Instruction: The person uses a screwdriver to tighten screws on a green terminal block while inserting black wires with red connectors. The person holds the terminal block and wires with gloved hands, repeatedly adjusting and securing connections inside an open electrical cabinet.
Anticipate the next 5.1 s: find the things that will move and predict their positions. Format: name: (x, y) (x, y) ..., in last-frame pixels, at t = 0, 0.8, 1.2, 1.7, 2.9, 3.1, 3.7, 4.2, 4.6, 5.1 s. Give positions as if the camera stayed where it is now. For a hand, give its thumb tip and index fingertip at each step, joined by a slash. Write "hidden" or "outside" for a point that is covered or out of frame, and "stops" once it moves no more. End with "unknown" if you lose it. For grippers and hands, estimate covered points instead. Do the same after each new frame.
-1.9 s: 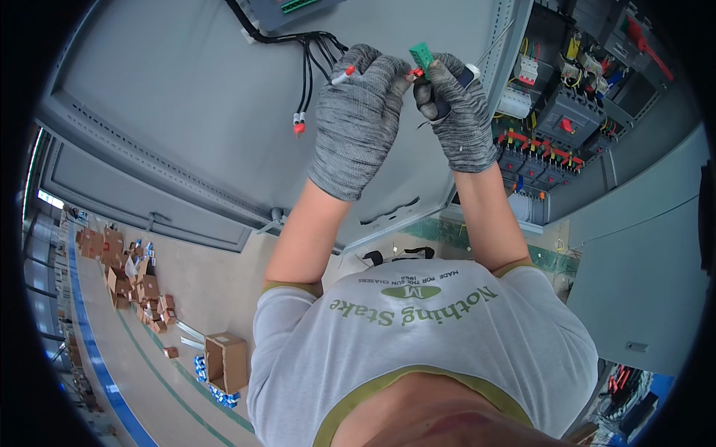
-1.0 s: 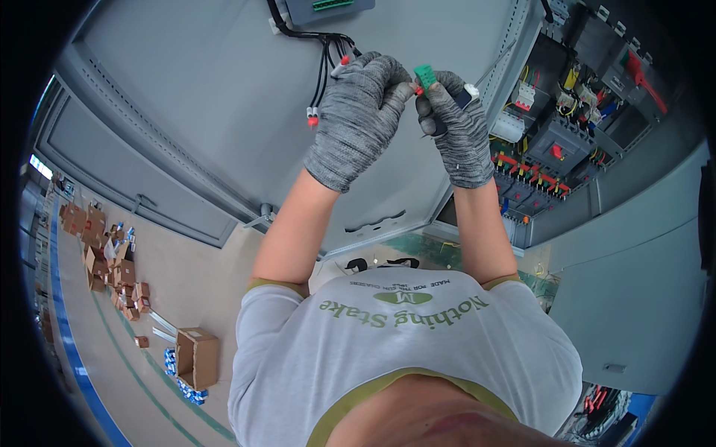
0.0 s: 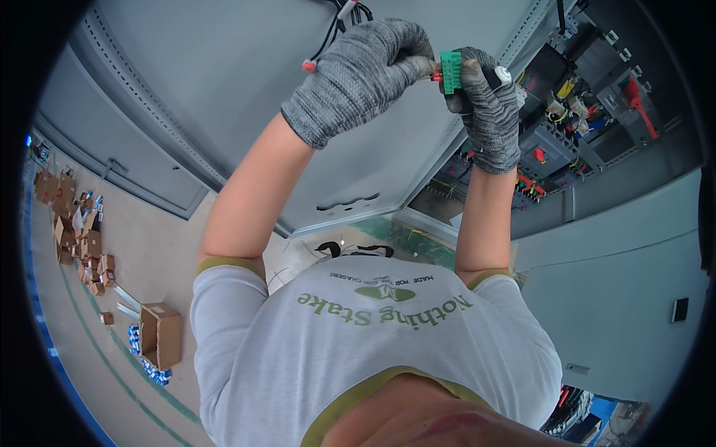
green terminal block: (451, 72) (447, 67) (452, 62) (443, 64) (428, 71) (433, 69) (439, 70) (429, 73) (436, 65) (439, 60)
blue and white screwdriver: (501, 76) (496, 77) (502, 74) (493, 72) (481, 71) (486, 72) (493, 90) (481, 88) (529, 136) (524, 117)
left hand: (430, 64)/(420, 61) (428, 59)/(420, 55) (436, 55)/(426, 45) (425, 58)/(419, 45) (405, 71)/(430, 46) (407, 63)/(440, 51) (416, 68)/(444, 51) (411, 69)/(445, 69) (421, 64)/(450, 63) (421, 60)/(450, 55)
right hand: (455, 62)/(450, 67) (457, 55)/(450, 53) (463, 50)/(456, 54) (453, 49)/(446, 56) (439, 53)/(436, 58) (443, 53)/(444, 60) (452, 72)/(448, 67) (443, 75)/(449, 79) (506, 148)/(524, 123) (541, 163)/(557, 133)

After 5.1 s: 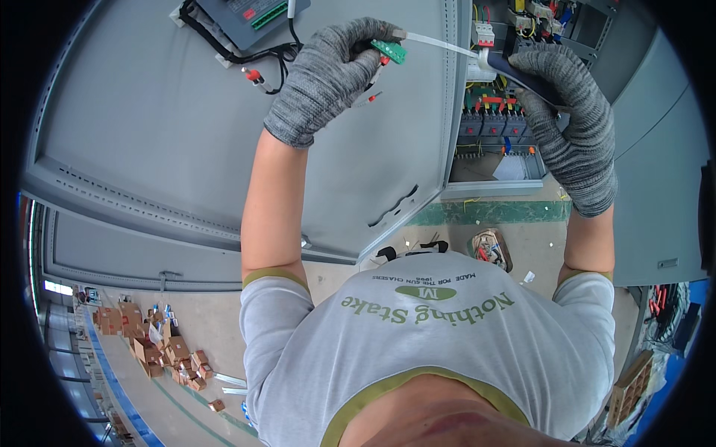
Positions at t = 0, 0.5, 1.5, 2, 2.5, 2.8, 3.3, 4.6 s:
blue and white screwdriver: (490, 60) (470, 65) (469, 62) (465, 64) (469, 65) (466, 66) (452, 63) (467, 62)
right hand: (531, 94)/(527, 59) (510, 92)/(500, 64) (501, 87)/(504, 64) (506, 86)/(500, 62) (509, 89)/(502, 64) (501, 90)/(497, 63) (482, 86)/(461, 54) (489, 90)/(479, 30)

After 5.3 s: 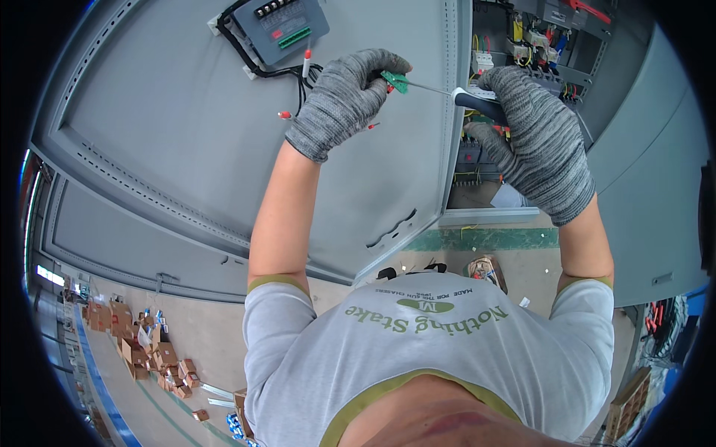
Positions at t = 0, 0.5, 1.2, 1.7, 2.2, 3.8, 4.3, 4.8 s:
green terminal block: (395, 82) (392, 80) (399, 83) (400, 83) (400, 83) (404, 86) (409, 96) (404, 104)
blue and white screwdriver: (463, 98) (447, 95) (455, 93) (453, 95) (453, 94) (427, 68) (432, 83) (430, 90)
bundle of black wires with red connectors: (305, 77) (305, 78) (306, 77) (306, 77) (306, 77) (323, 91) (327, 92) (327, 98)
left hand: (379, 84)/(402, 71) (379, 85)/(398, 70) (386, 85)/(406, 69) (388, 84)/(405, 69) (388, 83)/(408, 68) (380, 124)/(392, 114) (375, 107)/(383, 106) (366, 115)/(380, 115)
right hand: (480, 119)/(487, 91) (473, 117)/(462, 87) (470, 115)/(460, 68) (475, 118)/(464, 69) (475, 124)/(468, 87) (414, 86)/(412, 89) (416, 98)/(413, 99) (412, 105)/(412, 106)

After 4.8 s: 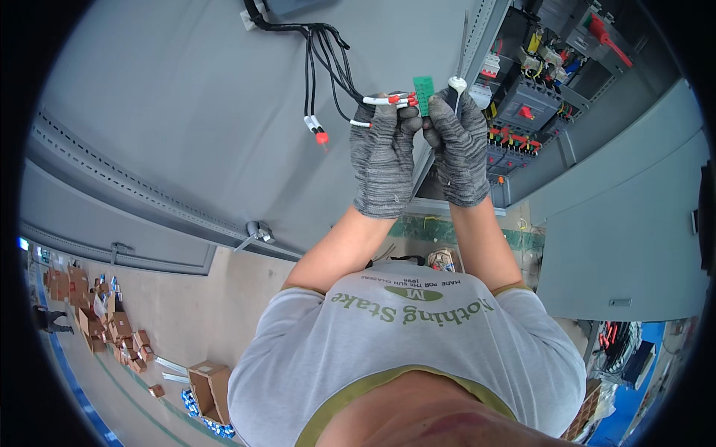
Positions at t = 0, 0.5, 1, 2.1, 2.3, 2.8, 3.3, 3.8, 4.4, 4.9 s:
green terminal block: (424, 95) (423, 91) (417, 91) (419, 93) (418, 93) (429, 89) (431, 93) (436, 80) (439, 76) (440, 71)
blue and white screwdriver: (456, 87) (446, 76) (436, 78) (439, 75) (439, 75) (451, 73) (467, 73) (527, 139) (509, 126) (508, 105)
bundle of black wires with red connectors: (337, 68) (335, 64) (333, 68) (334, 69) (332, 69) (336, 65) (341, 59) (343, 56) (342, 53) (340, 51)
left hand: (379, 98)/(394, 101) (391, 97)/(399, 96) (388, 95)/(398, 95) (393, 97)/(399, 91) (391, 95)/(400, 93) (406, 94)/(412, 89) (412, 89)/(416, 82) (411, 81)/(417, 75) (415, 79)/(418, 73) (419, 73)/(415, 69)
right hand: (434, 99)/(431, 100) (427, 92)/(426, 79) (416, 94)/(413, 82) (420, 87)/(411, 86) (419, 89)/(412, 87) (437, 88)/(430, 92) (446, 89)/(460, 87) (537, 175)/(548, 153) (528, 162)/(530, 134) (523, 151)/(516, 103)

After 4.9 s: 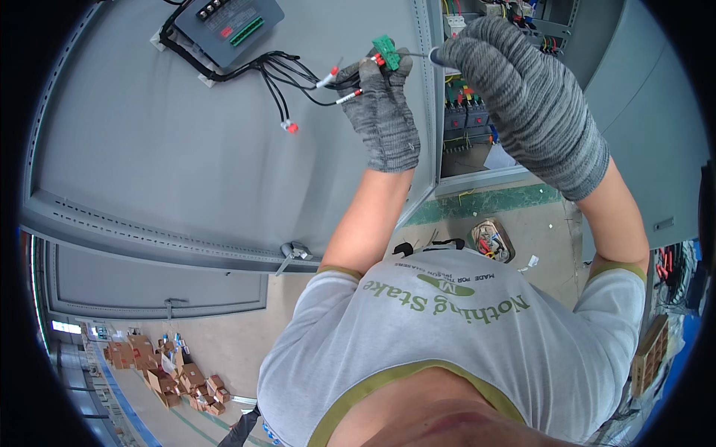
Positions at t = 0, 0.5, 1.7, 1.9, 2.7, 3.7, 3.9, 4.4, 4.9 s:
blue and white screwdriver: (437, 56) (435, 58) (456, 64) (427, 66) (418, 59) (401, 35) (401, 32) (394, 33) (396, 23)
bundle of black wires with red connectors: (293, 73) (296, 73) (314, 69) (302, 83) (295, 76) (299, 77) (303, 75) (286, 70) (279, 62)
left hand: (368, 63)/(365, 60) (367, 62)/(364, 60) (375, 58)/(380, 53) (378, 64)/(376, 56) (364, 59)/(367, 58) (367, 119)/(355, 113) (342, 139)/(323, 133) (348, 82)/(344, 76) (359, 63)/(356, 54)
right hand: (477, 92)/(438, 51) (473, 87)/(446, 27) (484, 78)/(463, 57) (487, 90)/(435, 63) (466, 90)/(422, 54) (396, 52)/(389, 55) (396, 47)/(388, 50) (392, 47)/(381, 53) (399, 34)/(383, 43)

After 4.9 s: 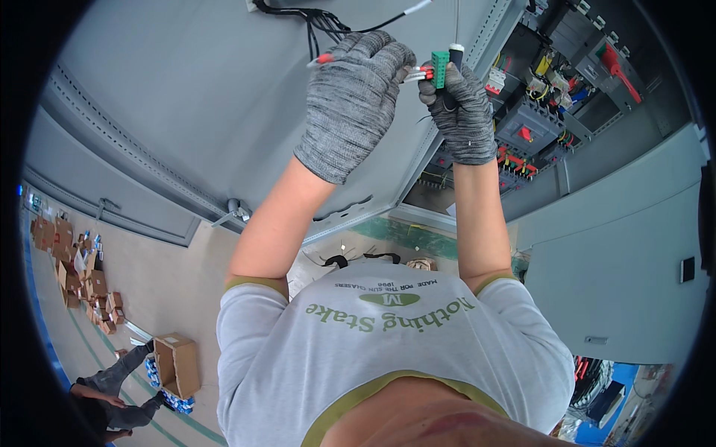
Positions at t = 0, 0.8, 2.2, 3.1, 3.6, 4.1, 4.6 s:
green terminal block: (440, 69) (432, 73) (425, 74) (438, 69) (441, 69) (449, 68) (441, 69)
bundle of black wires with red connectors: (329, 25) (323, 27) (319, 32) (322, 38) (322, 33) (327, 33) (322, 29)
left hand: (402, 69)/(404, 59) (402, 66)/(399, 59) (404, 63)/(399, 58) (416, 69)/(412, 50) (413, 71)/(404, 59) (419, 74)/(409, 56) (422, 66)/(408, 54)
right hand: (452, 64)/(432, 63) (445, 65)/(426, 65) (438, 66)/(421, 64) (448, 60)/(435, 58) (453, 69)/(434, 61) (463, 71)/(445, 59) (456, 62)/(445, 56)

